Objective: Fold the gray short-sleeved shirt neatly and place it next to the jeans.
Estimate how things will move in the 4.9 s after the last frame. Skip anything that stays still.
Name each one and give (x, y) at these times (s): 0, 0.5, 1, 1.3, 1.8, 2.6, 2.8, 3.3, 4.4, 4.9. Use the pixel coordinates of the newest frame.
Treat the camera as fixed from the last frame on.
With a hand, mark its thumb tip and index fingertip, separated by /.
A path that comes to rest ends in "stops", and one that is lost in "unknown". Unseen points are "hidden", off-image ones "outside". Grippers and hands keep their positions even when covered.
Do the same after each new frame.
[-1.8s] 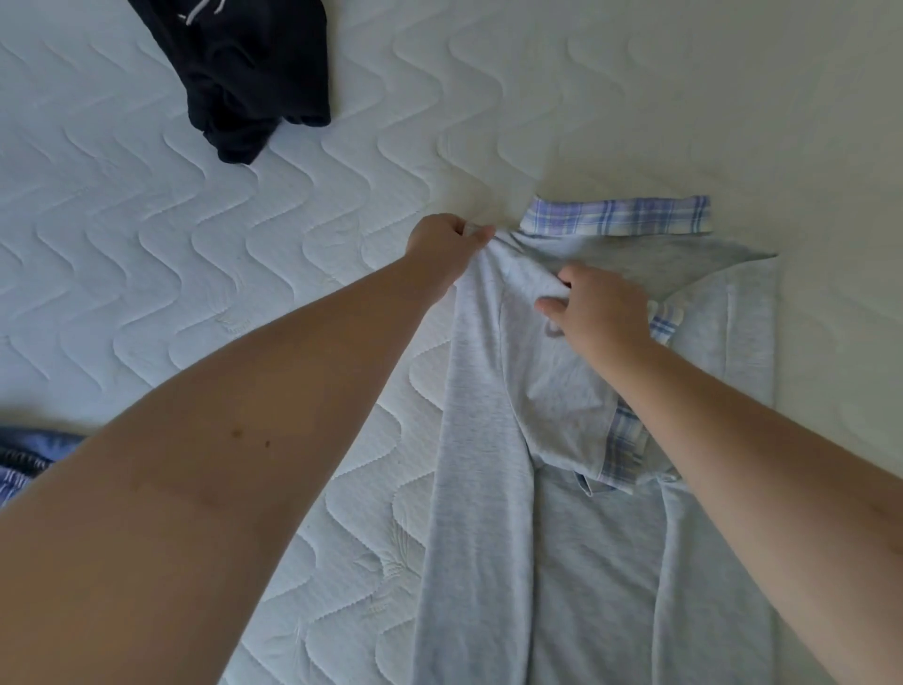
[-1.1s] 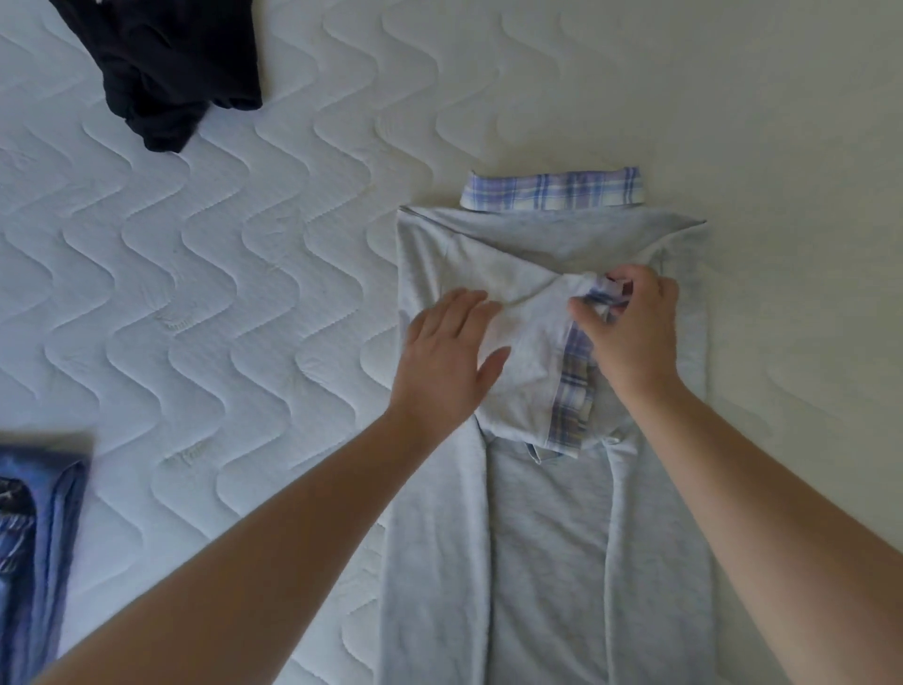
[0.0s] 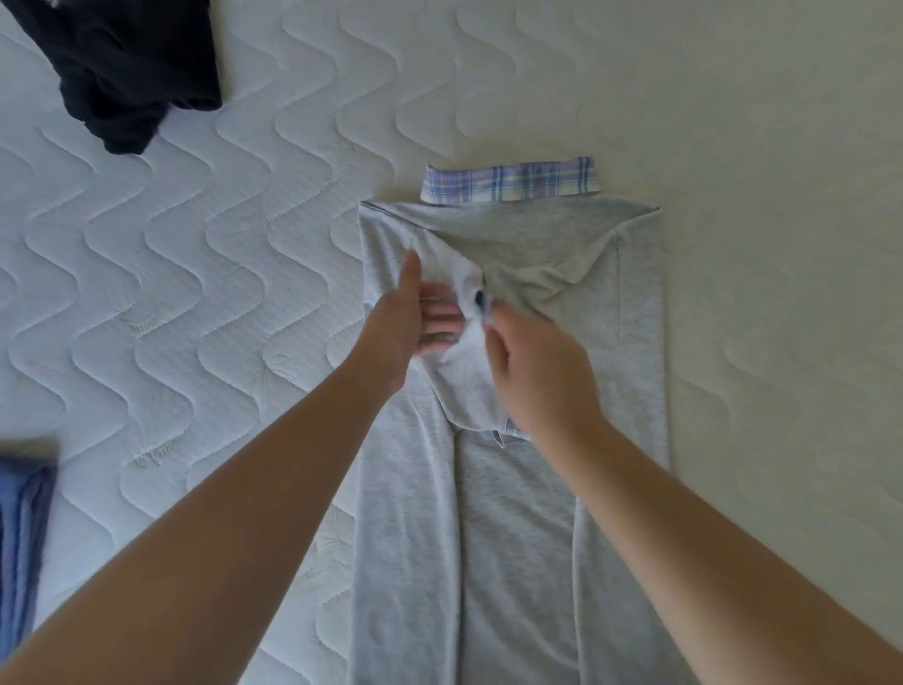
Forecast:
gray short-sleeved shirt with plaid collar: (515, 466) (509, 487) (515, 465) (520, 469) (523, 497) (517, 480) (522, 485) (524, 486) (540, 466) (525, 476)
left hand: (419, 253)/(453, 292) (412, 324)/(383, 275) (495, 284)/(483, 279) (577, 322)/(561, 314) (572, 432)/(589, 423) (549, 376)/(530, 365) (606, 385)/(581, 377) (540, 381)/(507, 353) (548, 398)/(555, 345) (550, 396)/(557, 342)
right hand: (492, 325)/(483, 313) (468, 381)/(470, 373) (561, 308)/(552, 271) (599, 268)/(574, 271) (615, 253)/(612, 263) (576, 397)/(585, 400) (589, 387)/(605, 402) (594, 386)/(628, 398) (604, 238)/(626, 184) (583, 314)/(602, 264)

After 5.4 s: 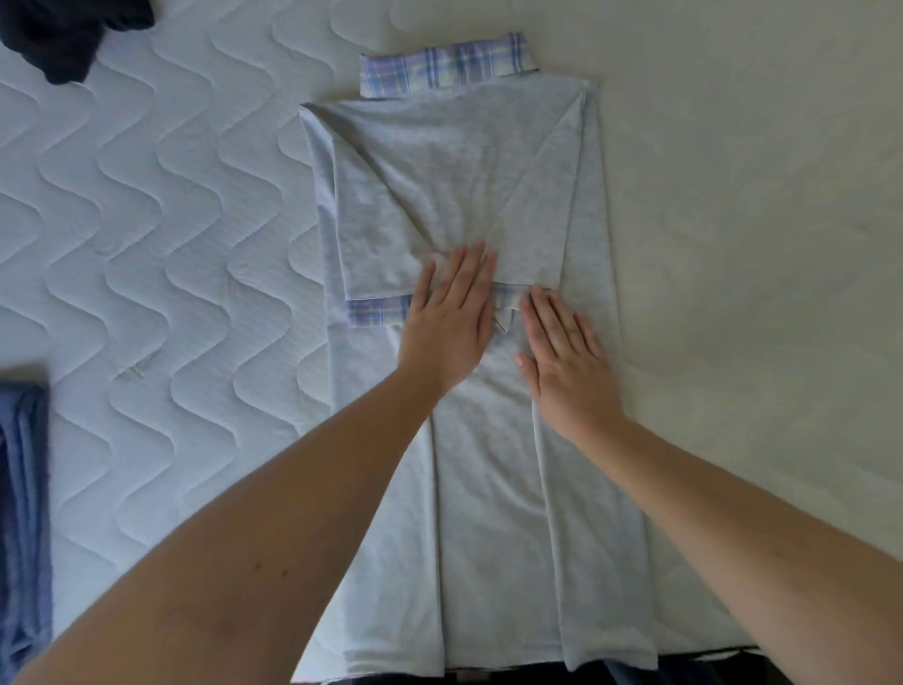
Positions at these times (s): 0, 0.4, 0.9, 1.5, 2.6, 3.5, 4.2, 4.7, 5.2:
gray short-sleeved shirt with plaid collar: (487, 379) (476, 369) (464, 365) (470, 363) (484, 400) (481, 438) (476, 488) (481, 668) outside
left hand: (483, 303)/(481, 257) (486, 462)/(477, 412) (559, 351)/(536, 355) (554, 382)/(545, 386) (560, 646)/(550, 656) outside/(333, 661) outside outside outside
right hand: (522, 348)/(531, 300) (523, 459)/(532, 412) (574, 445)/(572, 402) (579, 461)/(587, 415) (606, 625)/(622, 605) (643, 681)/(689, 623) outside outside outside

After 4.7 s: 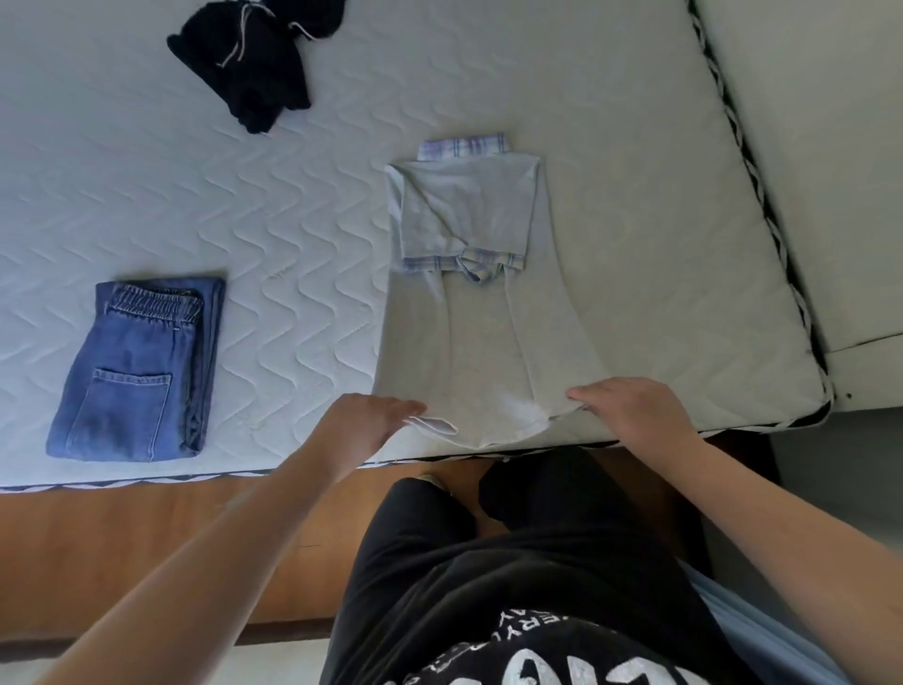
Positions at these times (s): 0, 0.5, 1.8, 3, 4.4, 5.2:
gray short-sleeved shirt with plaid collar: (480, 297) (477, 331) (464, 244) (469, 272) (445, 165) (457, 230)
left hand: (405, 426)/(419, 411) (412, 424)/(417, 420) (401, 190)/(413, 192) (428, 217)/(416, 210) (400, 193)/(407, 199) (391, 274)/(382, 285)
right hand: (590, 410)/(574, 398) (583, 426)/(583, 417) (520, 182)/(519, 176) (497, 210)/(511, 200) (524, 207)/(508, 202) (539, 264)/(547, 277)

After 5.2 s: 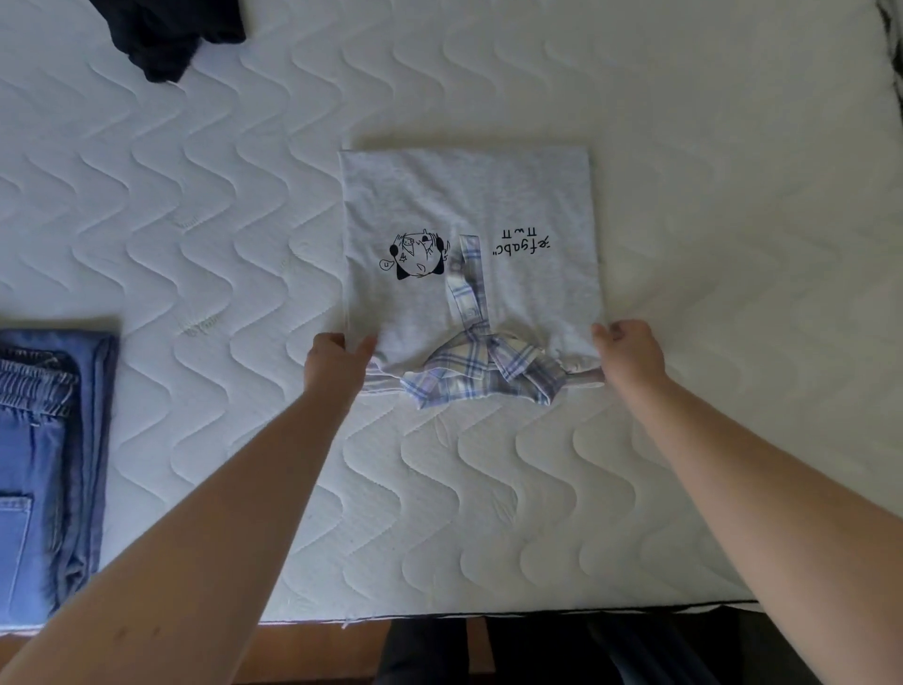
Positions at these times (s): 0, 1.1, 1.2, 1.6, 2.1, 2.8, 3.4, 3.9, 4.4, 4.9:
gray short-sleeved shirt with plaid collar: (473, 268) (471, 306) (473, 304) stops
left hand: (370, 336)/(356, 348) (419, 368)/(415, 337) (439, 361)/(440, 323) (453, 353)/(453, 302) (481, 362)/(473, 316) (464, 356)/(462, 354) (428, 361)/(440, 354) (442, 417)/(459, 392) (445, 341)/(437, 359) (492, 366)/(488, 328)
right hand: (593, 327)/(601, 343) (563, 368)/(577, 350) (516, 373)/(528, 348) (493, 380)/(498, 372) (538, 365)/(531, 370) (538, 366)/(532, 374) (508, 341)/(491, 327) (541, 417)/(505, 368) (504, 377)/(521, 399) (515, 367)/(517, 352)

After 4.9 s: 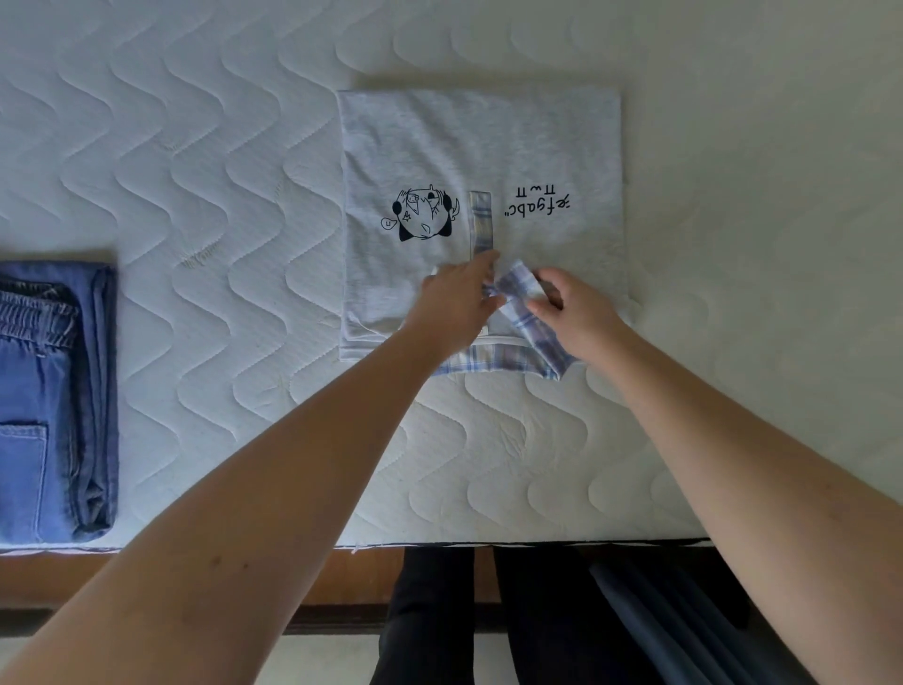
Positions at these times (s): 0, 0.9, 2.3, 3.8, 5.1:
gray short-sleeved shirt with plaid collar: (483, 222) (483, 223) (482, 224) (410, 301) (436, 307)
left hand: (502, 296)/(498, 255) (413, 341)/(425, 371) (369, 309)/(362, 326) (270, 332)/(250, 301) (421, 456)/(416, 459)
right hand: (526, 297)/(529, 282) (568, 341)/(546, 373) (602, 311)/(613, 342) (436, 411)/(446, 461) (590, 312)/(614, 321)

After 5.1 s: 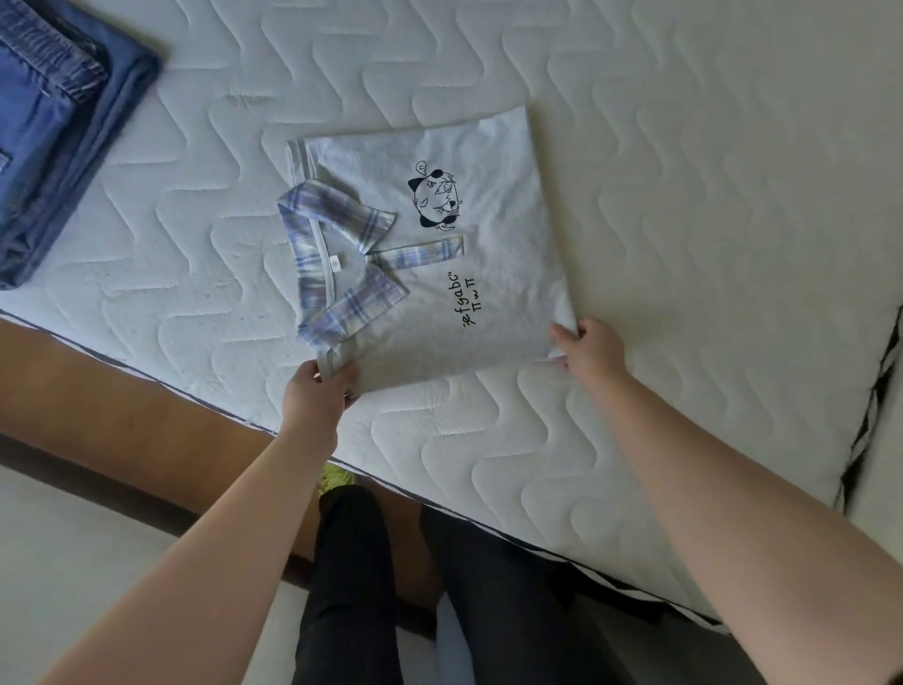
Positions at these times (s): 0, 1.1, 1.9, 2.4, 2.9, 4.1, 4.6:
gray short-sleeved shirt with plaid collar: (430, 251) (410, 279) (404, 275) (365, 262) (170, 343) hidden hidden
left hand: (353, 366)/(347, 367) (307, 337)/(313, 356) (347, 346)/(351, 350) (281, 301)/(295, 297) outside unknown
right hand: (548, 325)/(562, 343) (409, 201)/(407, 194) (375, 182)/(391, 163) (425, 185)/(440, 177) (438, 194)/(448, 204) unknown

